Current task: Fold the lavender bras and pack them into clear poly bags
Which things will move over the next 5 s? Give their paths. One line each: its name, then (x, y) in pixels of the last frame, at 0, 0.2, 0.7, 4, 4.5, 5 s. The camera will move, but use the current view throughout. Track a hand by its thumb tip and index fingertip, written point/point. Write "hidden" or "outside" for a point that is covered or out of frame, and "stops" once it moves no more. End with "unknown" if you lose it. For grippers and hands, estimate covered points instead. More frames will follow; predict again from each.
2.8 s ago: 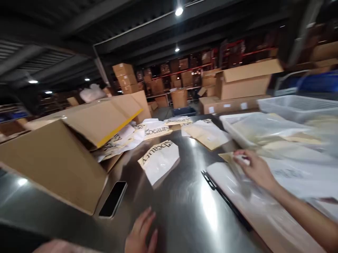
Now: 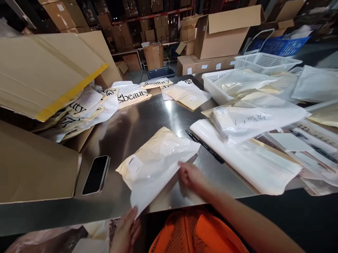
cream and white poly bag: (157, 165) (157, 169) (168, 163) (157, 156) stops
lavender bra: hidden hidden hidden (197, 161) (181, 170) (180, 171)
left hand: (139, 207)/(136, 211) (133, 206)/(125, 227) (175, 178)/(170, 180) (187, 221)/(186, 200) (154, 179)/(156, 181) (161, 185)/(157, 167)
right hand: (177, 161)/(184, 173) (198, 147)/(203, 154) (192, 154)/(201, 155) (189, 155)/(186, 158) (194, 179)/(192, 183) (207, 178)/(200, 181)

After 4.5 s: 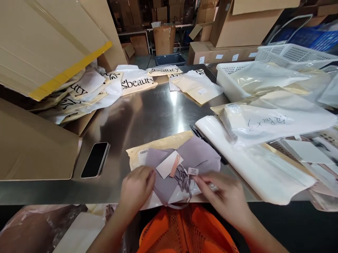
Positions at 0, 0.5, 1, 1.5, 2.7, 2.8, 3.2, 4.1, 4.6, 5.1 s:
lavender bra: (182, 169) (181, 168) (182, 163) (188, 176) (191, 178) (191, 177) (187, 187) (179, 182) (184, 181) (187, 182)
left hand: (153, 174)/(155, 176) (159, 179)/(157, 161) (175, 178)/(177, 168) (160, 193)/(162, 196) (169, 155)/(169, 158) (167, 152)/(167, 155) (168, 158)/(168, 161) (168, 199)/(166, 198) (175, 203)/(175, 206) (182, 186)/(182, 185)
right hand: (196, 180)/(194, 184) (210, 181)/(202, 183) (198, 177)/(190, 174) (233, 177)/(225, 180) unknown

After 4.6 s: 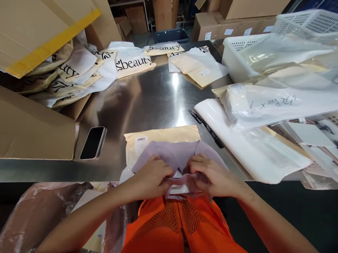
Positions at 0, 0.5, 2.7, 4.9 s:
lavender bra: (178, 162) (181, 162) (186, 162) hidden
left hand: (169, 180)/(168, 183) (175, 165)/(175, 164) (124, 150)/(121, 148) unknown
right hand: (195, 180)/(190, 179) (190, 173)/(186, 175) (277, 129)/(279, 127) unknown

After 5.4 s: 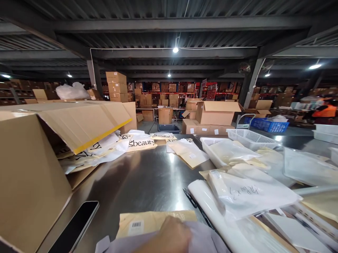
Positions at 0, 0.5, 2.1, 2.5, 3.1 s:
lavender bra: (185, 239) outside outside (174, 243) (172, 247)
left hand: outside/(188, 250) (188, 237)/(185, 240) unknown

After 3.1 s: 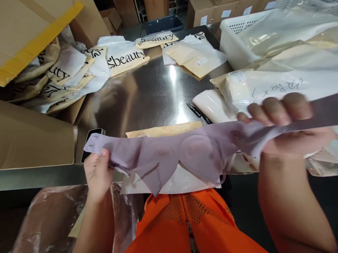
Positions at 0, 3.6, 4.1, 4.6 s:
cream and white poly bag: (165, 134) hidden hidden (158, 127)
lavender bra: (177, 155) (253, 51) outside (212, 61)
right hand: (282, 119)/(285, 122) outside/(270, 3) outside unknown

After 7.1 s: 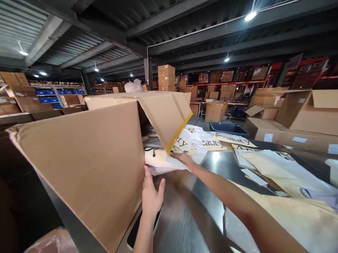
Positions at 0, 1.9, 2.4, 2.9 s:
bunch of beauty-printed poly bags: (164, 159) (234, 178) stops
right hand: (180, 162)/(175, 160) outside unknown

